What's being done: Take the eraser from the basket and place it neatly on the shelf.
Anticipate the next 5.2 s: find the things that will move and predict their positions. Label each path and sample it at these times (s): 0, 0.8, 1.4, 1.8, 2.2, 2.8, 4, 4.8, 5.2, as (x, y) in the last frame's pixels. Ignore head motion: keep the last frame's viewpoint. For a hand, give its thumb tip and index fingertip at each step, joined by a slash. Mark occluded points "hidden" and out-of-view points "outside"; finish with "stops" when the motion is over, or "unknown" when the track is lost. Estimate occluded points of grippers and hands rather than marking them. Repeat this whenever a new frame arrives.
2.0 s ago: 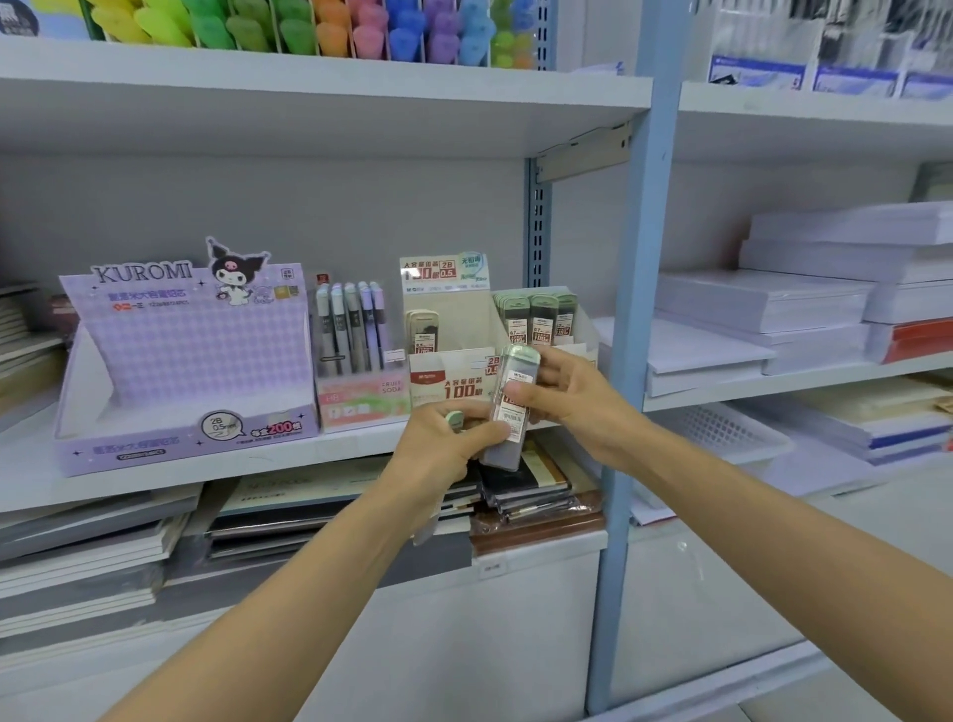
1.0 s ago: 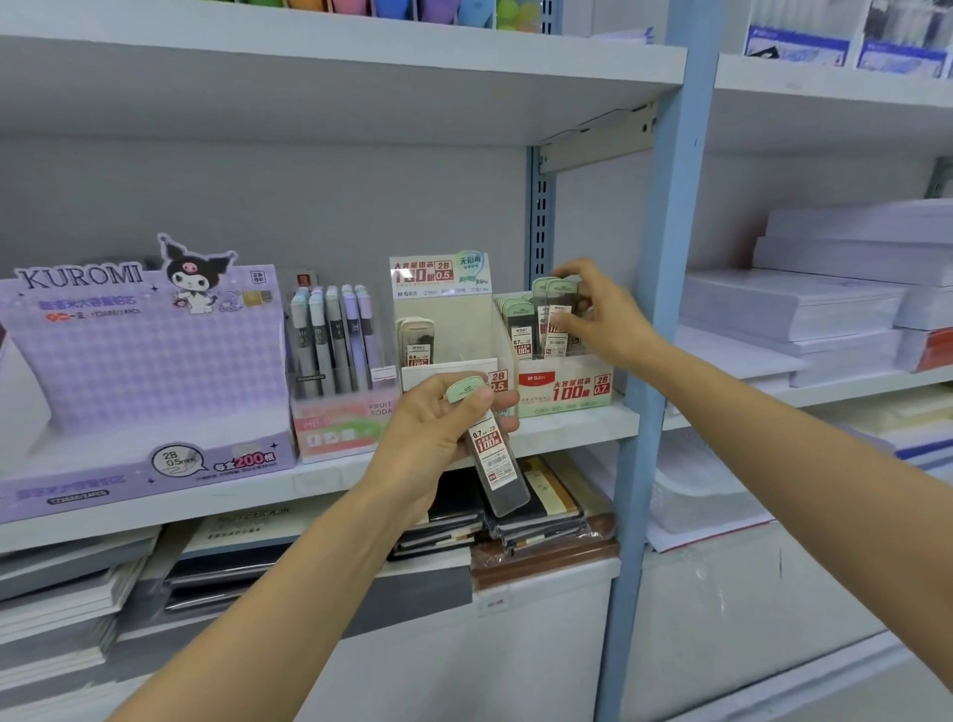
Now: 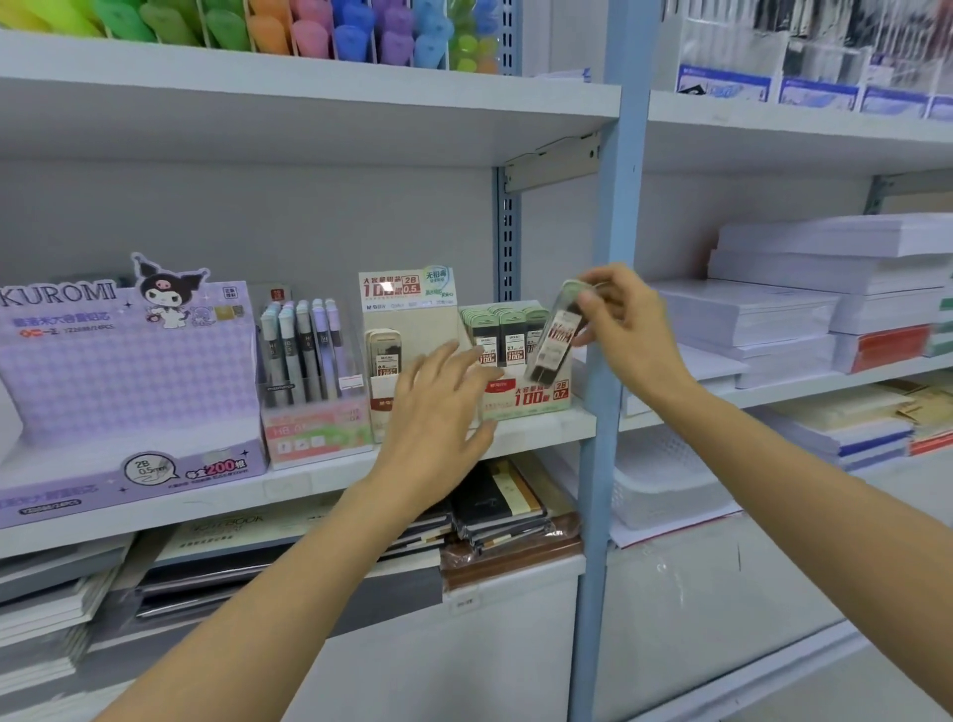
green-capped lead case: (558, 333) (538, 345) stops
left hand: (498, 409)/(500, 358) (495, 421)/(497, 349) (413, 639)/(421, 632) outside outside outside outside outside outside
right hand: (580, 292)/(577, 287) (545, 313)/(539, 314) (430, 553)/(427, 549) outside outside outside outside outside outside

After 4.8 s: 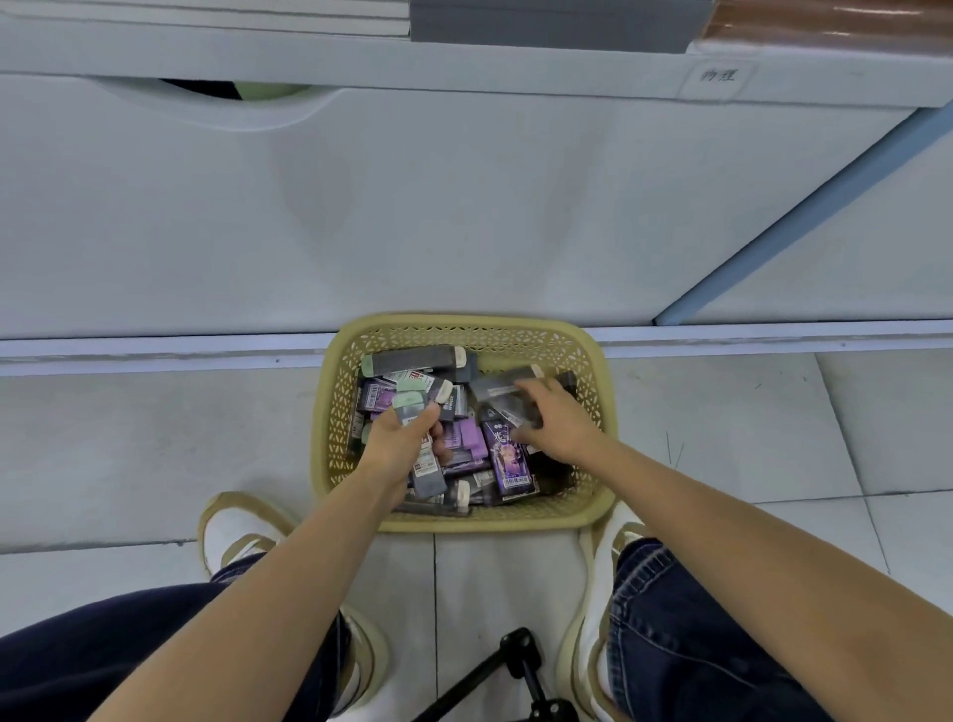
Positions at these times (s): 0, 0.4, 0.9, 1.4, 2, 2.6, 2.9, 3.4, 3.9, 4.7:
green-capped lead case: (418, 445) (424, 446) (422, 444) (419, 408) (391, 384) outside hidden hidden hidden hidden
green-capped lead case: (414, 390) (421, 392) (422, 391) (432, 384) (411, 364) hidden hidden hidden hidden hidden
beige-capped lead case: (506, 386) (508, 385) (514, 388) (481, 405) (480, 378) outside hidden hidden hidden hidden
beige-capped lead case: hidden hidden (512, 407) (497, 432) (523, 366) outside hidden hidden hidden hidden
left hand: (436, 407)/(434, 426) (444, 409)/(438, 422) (445, 414)/(444, 415) (471, 417)/(455, 396) (463, 357)/(453, 348) outside unknown
right hand: (512, 432)/(517, 380) (498, 432)/(518, 367) (512, 403)/(525, 408) (487, 435)/(488, 428) (522, 352)/(513, 332) outside unknown

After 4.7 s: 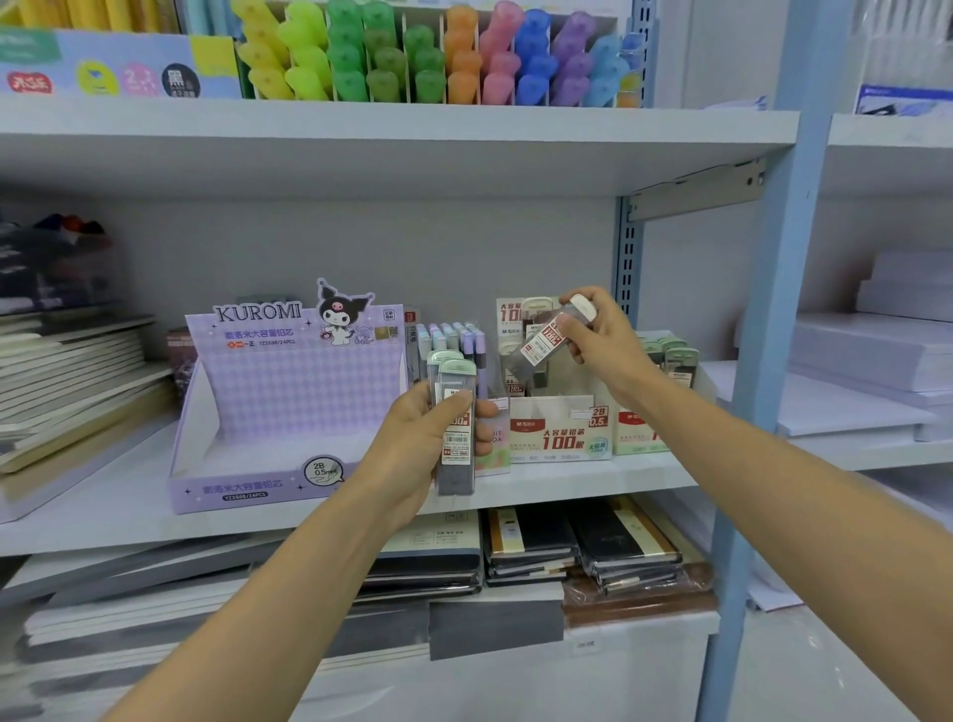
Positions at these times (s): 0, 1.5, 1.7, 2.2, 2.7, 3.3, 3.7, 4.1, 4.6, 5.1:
green-capped lead case: (456, 427) (452, 429) (452, 430) (460, 431) (459, 435) (501, 446) (631, 377) (720, 336) (685, 358) (679, 376)
green-capped lead case: (439, 409) (435, 411) (435, 412) (443, 412) (442, 417) (490, 427) (613, 368) (703, 328) (672, 351) (673, 364)
beige-capped lead case: (533, 336) (526, 363) (515, 377) stops
beige-capped lead case: (548, 338) (546, 345) (547, 339) (558, 348) (557, 360) (554, 372) (552, 380) stops
left hand: (467, 391)/(478, 389) (463, 391)/(476, 391) (463, 392)/(476, 392) (472, 393)/(483, 393) (474, 399)/(483, 399) (530, 429)/(518, 399) (606, 421)/(586, 380) (647, 445)/(651, 370) (638, 447)/(644, 377) (636, 451)/(645, 376)
right hand: (560, 313)/(557, 301) (560, 336)/(566, 326) (563, 326)/(569, 317) (562, 328)/(556, 315) (545, 355)/(544, 338) (516, 366)/(498, 340) (643, 339)/(630, 326) (728, 303)/(713, 287) (688, 326)/(677, 314) (679, 364)/(672, 334)

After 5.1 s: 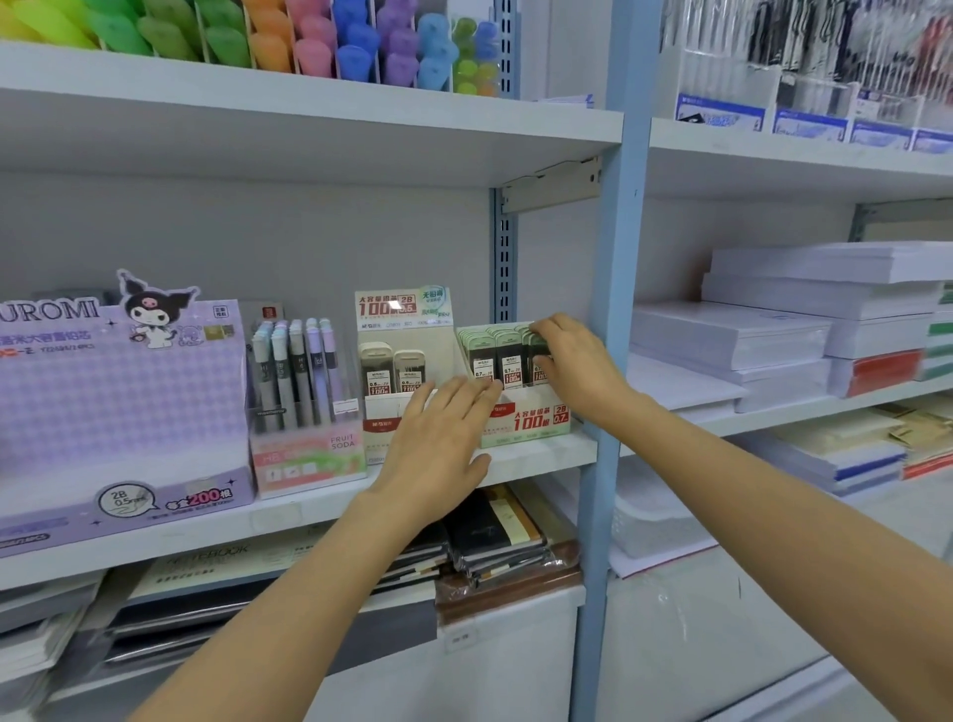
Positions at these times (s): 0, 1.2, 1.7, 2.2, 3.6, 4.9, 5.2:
purple holographic box: hidden outside outside outside outside outside (85, 425)
left hand: (495, 443)/(502, 368) outside outside outside outside outside outside
right hand: (538, 354)/(534, 325) outside outside outside outside (167, 677)/(158, 658) (118, 353)/(118, 339)

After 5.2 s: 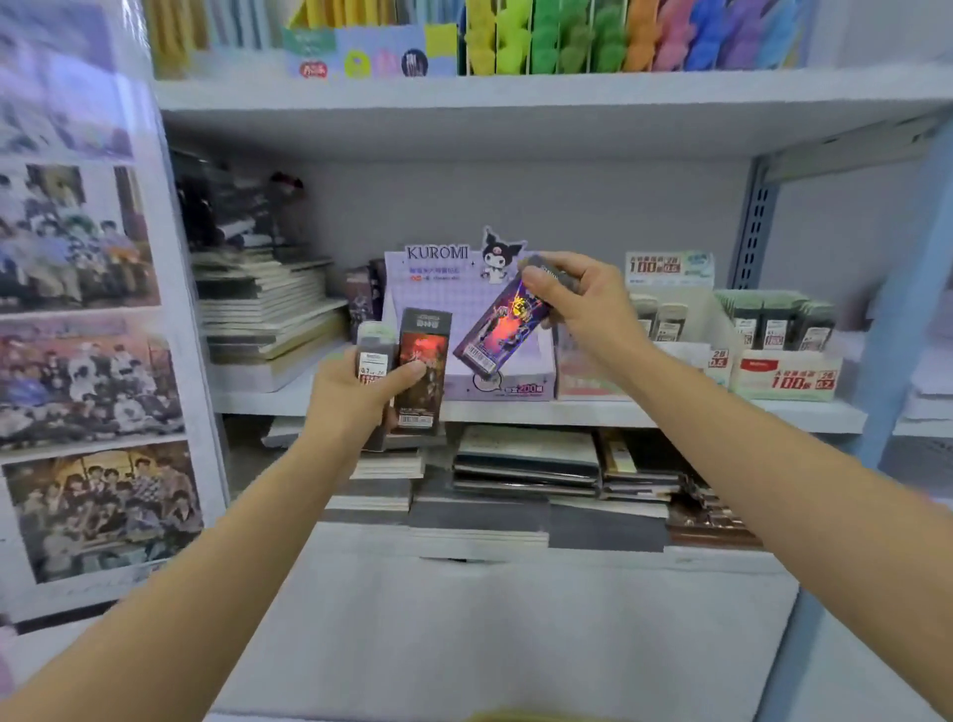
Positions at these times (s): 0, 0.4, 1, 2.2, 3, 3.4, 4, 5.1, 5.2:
green-capped lead case: (374, 375) (310, 349) (351, 366) (348, 371) (372, 370) (371, 374) (368, 373) (695, 287) (720, 282)
purple holographic box: (511, 319) (428, 302) (433, 316) (411, 322) stops
dark brown holographic box: (418, 372) (347, 334) (378, 366) (384, 367) (452, 313) (447, 320) stops
left hand: (421, 364)/(407, 365) (351, 328)/(338, 324) (386, 360)/(374, 368) (388, 358)/(385, 362) (381, 355)/(395, 350) (380, 358)/(395, 358) (378, 359)/(393, 360) (634, 377)/(641, 335) (658, 385)/(665, 331)
right hand: (527, 277)/(521, 269) (448, 282)/(438, 271) (446, 294)/(437, 290) (416, 296)/(412, 277) (461, 298)/(459, 286) (448, 304)/(445, 291) (447, 311)/(443, 295) (712, 260)/(704, 254) (738, 255)/(732, 251)

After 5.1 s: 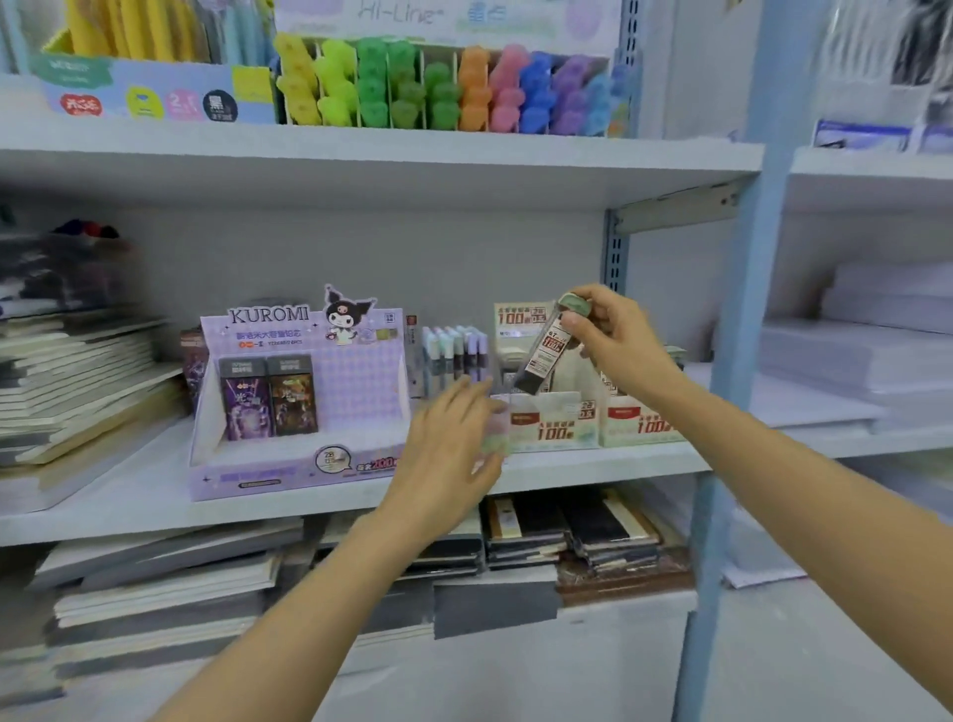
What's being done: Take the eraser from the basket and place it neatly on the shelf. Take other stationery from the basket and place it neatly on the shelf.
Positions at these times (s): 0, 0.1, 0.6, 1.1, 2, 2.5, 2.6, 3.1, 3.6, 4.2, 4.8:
green-capped lead case: (551, 344) (574, 337) (635, 352) (667, 350) (663, 369) (666, 386) (666, 386) hidden hidden hidden hidden
left hand: (500, 443)/(505, 396) (527, 447)/(529, 388) (550, 445)/(552, 378) (548, 447)/(552, 380) (547, 447)/(551, 380) (523, 525)/(530, 510) (516, 619)/(515, 614) outside outside outside outside
right hand: (564, 315)/(557, 309) (588, 309)/(583, 305) (647, 328)/(638, 318) (671, 323)/(664, 316) (676, 348)/(665, 338) (596, 451)/(589, 455) (546, 551)/(553, 566) outside outside outside outside

